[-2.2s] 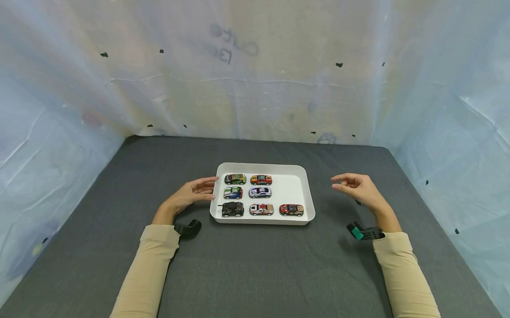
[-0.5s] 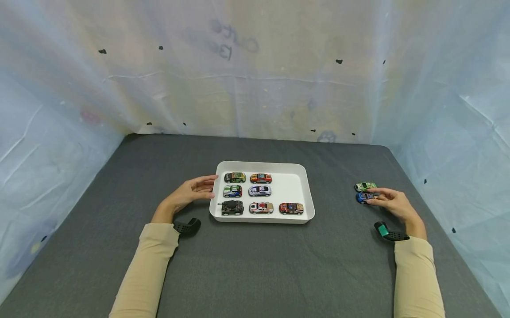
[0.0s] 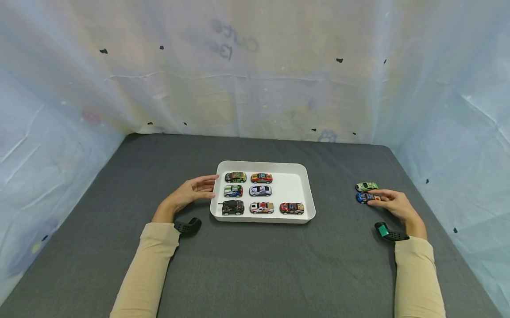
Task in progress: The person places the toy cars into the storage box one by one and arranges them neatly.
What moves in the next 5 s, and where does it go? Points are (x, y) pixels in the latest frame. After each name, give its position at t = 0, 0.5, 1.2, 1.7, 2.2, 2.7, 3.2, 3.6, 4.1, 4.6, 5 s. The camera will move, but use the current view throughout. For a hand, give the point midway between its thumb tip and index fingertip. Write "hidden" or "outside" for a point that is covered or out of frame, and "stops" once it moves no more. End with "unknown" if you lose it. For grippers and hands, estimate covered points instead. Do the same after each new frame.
blue toy race car: (368, 198) (368, 198) (365, 194) (355, 188) (348, 184) (335, 184) (315, 186) (301, 188) (295, 189) stops
right hand: (368, 198) (368, 198) (364, 195) (354, 190) (347, 185) (334, 185) (313, 187) (299, 189) (293, 190) stops

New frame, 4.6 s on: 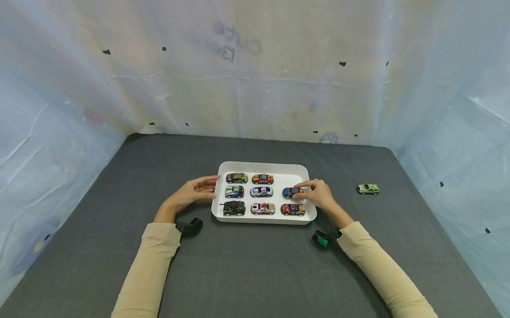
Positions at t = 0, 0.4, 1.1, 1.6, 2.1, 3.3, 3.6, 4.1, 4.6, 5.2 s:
right hand: (292, 193) (291, 193) (294, 190) (311, 183) (341, 177) (374, 184) (373, 186) (370, 187) stops

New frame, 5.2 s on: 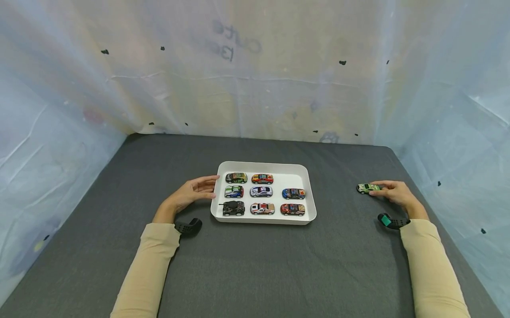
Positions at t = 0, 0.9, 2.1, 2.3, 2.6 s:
light green toy car: (368, 188) (365, 183) (341, 177) (335, 175) (326, 174)
right hand: (369, 188) (366, 184) (341, 178) (336, 175) (326, 175)

